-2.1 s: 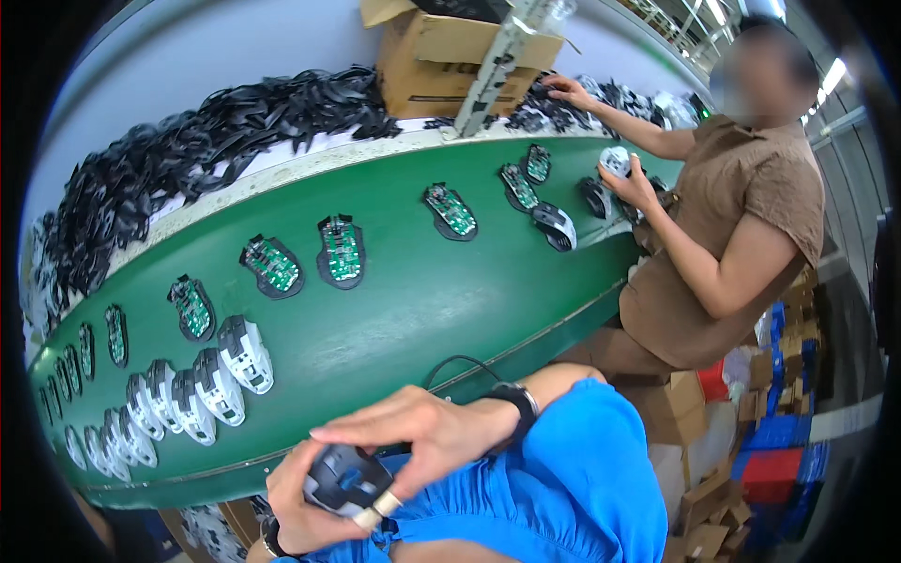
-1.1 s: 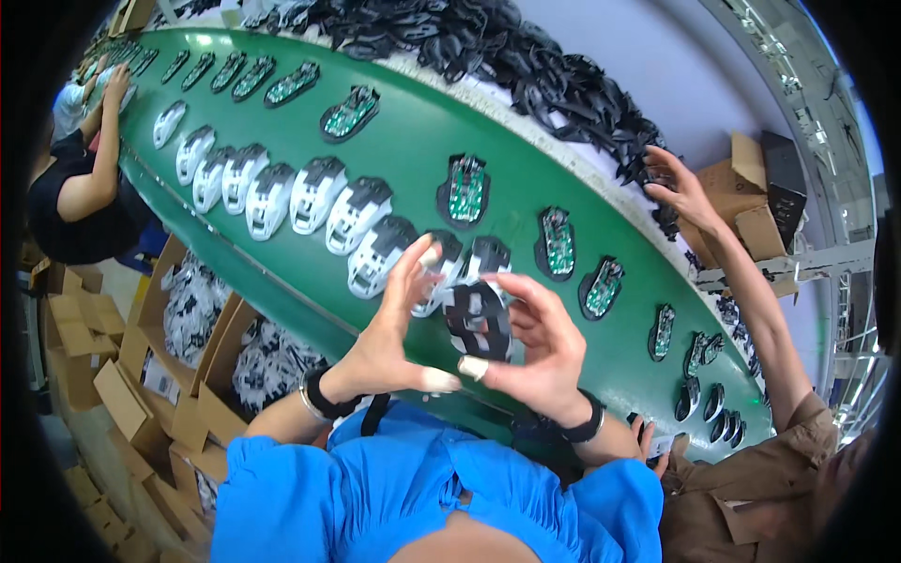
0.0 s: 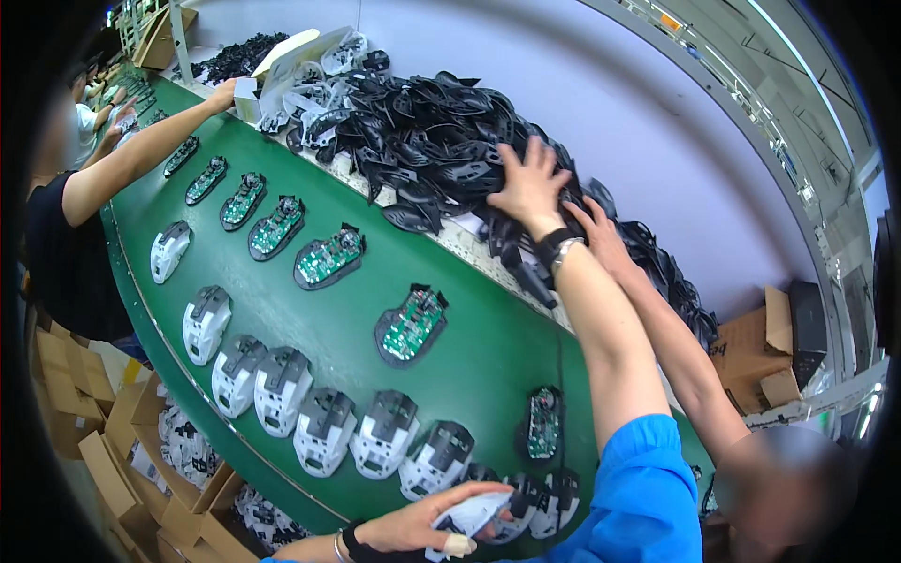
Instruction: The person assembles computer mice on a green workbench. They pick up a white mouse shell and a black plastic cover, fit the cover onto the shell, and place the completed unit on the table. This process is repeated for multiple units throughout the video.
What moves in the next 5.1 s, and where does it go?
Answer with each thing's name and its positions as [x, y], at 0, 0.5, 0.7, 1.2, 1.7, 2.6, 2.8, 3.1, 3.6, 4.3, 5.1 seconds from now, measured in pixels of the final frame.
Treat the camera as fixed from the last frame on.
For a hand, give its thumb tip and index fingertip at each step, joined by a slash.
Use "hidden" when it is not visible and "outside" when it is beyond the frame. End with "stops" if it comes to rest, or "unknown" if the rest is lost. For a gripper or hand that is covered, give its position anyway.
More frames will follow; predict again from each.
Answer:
white and grey mouse shell: [469, 518] [450, 499] [450, 500] [434, 502] [400, 492] [538, 547] [552, 532] [591, 520] [610, 538] [590, 524] [562, 513]
bunch of black plastic covers: hidden [545, 146] [544, 151] [594, 176] [670, 237] [752, 461] [760, 434] [761, 398] hidden hidden hidden
bunch of black plastic covers: hidden hidden hidden hidden hidden hidden hidden hidden hidden [677, 291] [672, 271]
left hand: [476, 549]/[504, 490] [461, 517]/[485, 481] [459, 515]/[484, 482] [418, 523]/[460, 473] [416, 504]/[438, 450] [549, 556]/[542, 503] [560, 541]/[552, 491] [603, 531]/[584, 491] [626, 546]/[605, 508] [603, 538]/[592, 491] [570, 517]/[561, 472]
right hand: [499, 204]/[512, 150] [529, 181]/[525, 139] [545, 176]/[544, 143] [593, 192]/[589, 159] [669, 277]/[662, 261] [743, 469]/[758, 456] [753, 441]/[765, 433] [753, 397]/[766, 393] [731, 459]/[735, 452] [652, 314]/[672, 281] [671, 286]/[676, 283]

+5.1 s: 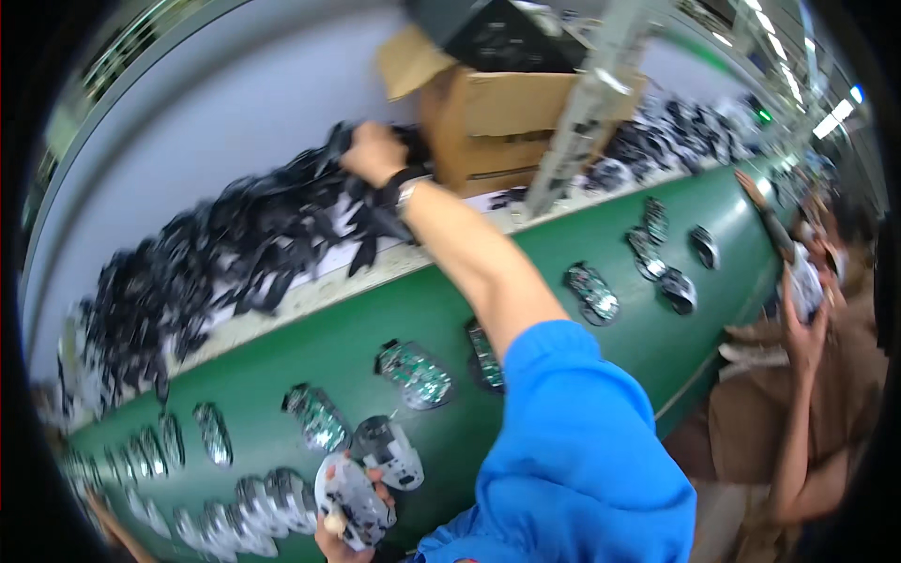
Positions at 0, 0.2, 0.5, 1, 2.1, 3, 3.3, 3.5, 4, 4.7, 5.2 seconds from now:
white and grey mouse shell: [352, 500] [358, 499] [368, 500] [399, 503] hidden outside outside outside [350, 521] hidden [261, 533]
white and grey mouse shell: [389, 450] [389, 450] [389, 450] [389, 450] [389, 450] [408, 457] [396, 469] [573, 351] [657, 143] hidden hidden
white and grey mouse shell: [348, 495] [348, 495] [348, 495] [348, 495] [348, 495] [348, 495] [348, 495] [348, 495] [348, 495] [365, 511] [347, 510]
white and grey mouse shell: [291, 500] [291, 500] [291, 500] [291, 500] [291, 500] [291, 500] [291, 500] [291, 500] [291, 500] [291, 500] [312, 488]
bunch of black plastic covers: [345, 145] [402, 128] [380, 139] [600, 227] hidden hidden hidden hidden hidden hidden hidden
left hand: [333, 512]/[340, 457] [348, 514]/[357, 454] [351, 511]/[360, 454] [381, 513]/[393, 459] unknown
right hand: [359, 156]/[369, 143] [392, 128]/[397, 126] [373, 142]/[378, 139] [610, 203]/[597, 192] [578, 324]/[561, 322] [409, 485]/[397, 445] [408, 495]/[405, 441] [577, 368]/[574, 324] [669, 143]/[681, 157] [416, 524]/[352, 520] [364, 529]/[304, 511]

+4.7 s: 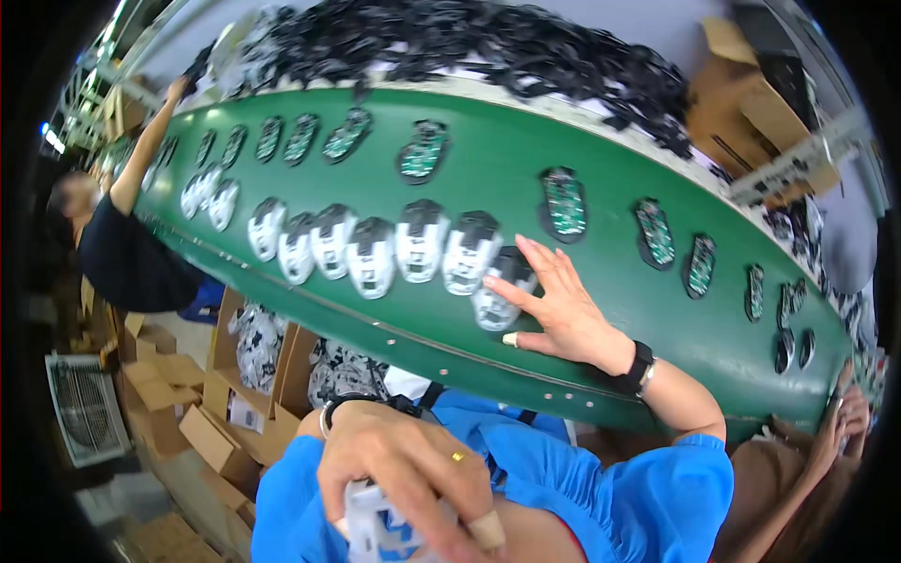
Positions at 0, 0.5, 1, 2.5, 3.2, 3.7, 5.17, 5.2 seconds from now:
white and grey mouse shell: [394, 526] [354, 262] [343, 246] [502, 302] hidden hidden [490, 308] [487, 310]
white and grey mouse shell: [503, 289] [473, 285] [445, 261] stops
white and grey mouse shell: [470, 253] [452, 246] [420, 233] stops
heap of black plastic covers: [458, 42] [458, 42] [458, 42] [458, 42] [356, 28] [393, 28] [428, 24] [428, 24]
left hand: [374, 531]/[434, 539] [346, 260]/[354, 230] [324, 241]/[354, 216] [498, 319]/[523, 281] unknown
right hand: [528, 333]/[498, 283] [460, 318]/[426, 263] [576, 162]/[576, 139] [541, 24]/[547, 5] [306, 88]/[287, 71] [396, 26]/[377, 12] [468, 89]/[443, 71] [473, 105]/[444, 90]

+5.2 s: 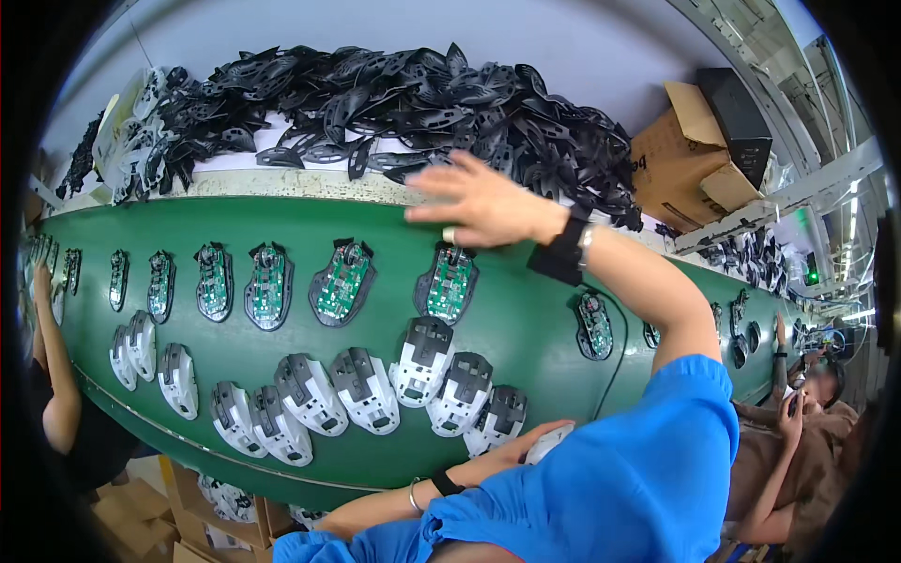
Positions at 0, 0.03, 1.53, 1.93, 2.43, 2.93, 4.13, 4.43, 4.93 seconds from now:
white and grey mouse shell: [549, 445] [548, 447] [525, 412] [551, 433] [537, 453] [545, 464] [555, 461] [604, 415] [664, 375]
black plastic side cover: hidden hidden [631, 440] [617, 498] [592, 520] [594, 541] [594, 527] [608, 451] [627, 444]
left hand: [554, 473]/[570, 420] [555, 476]/[572, 423] [500, 406]/[526, 375] [523, 432]/[534, 386] [517, 462]/[510, 408] [558, 492]/[540, 419] [539, 498]/[530, 448] [534, 488]/[553, 428] [500, 453]/[508, 402]
right hand: [464, 202]/[435, 180] [466, 220]/[433, 204] [610, 396]/[620, 361] [576, 449]/[599, 415] [561, 470]/[586, 450] [569, 496]/[570, 430] [566, 492]/[553, 445] [611, 433]/[624, 401] [585, 285]/[590, 263]

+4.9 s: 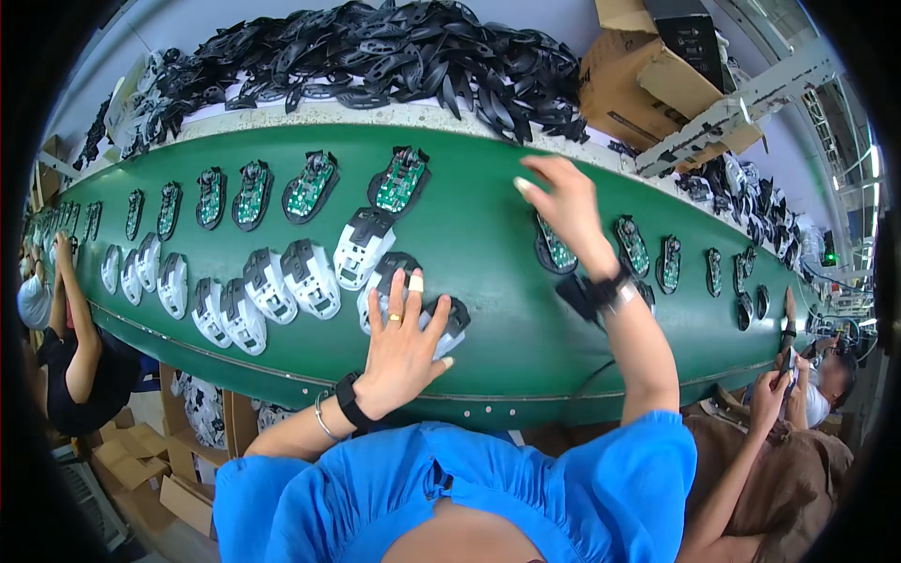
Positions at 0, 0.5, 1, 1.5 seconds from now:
white and grey mouse shell: [443, 325] [459, 343] [437, 263] [434, 276]
black plastic side cover: [567, 351] [590, 344] [613, 337] [613, 337]
black plastic side cover: hidden [506, 130] [464, 283] [464, 287]
left hand: [445, 362]/[447, 300] [455, 368]/[454, 307] [427, 252]/[430, 244] [438, 296]/[419, 246]
right hand: [528, 186]/[533, 166] [521, 136]/[514, 134] [475, 310]/[479, 298] [449, 324]/[448, 288]

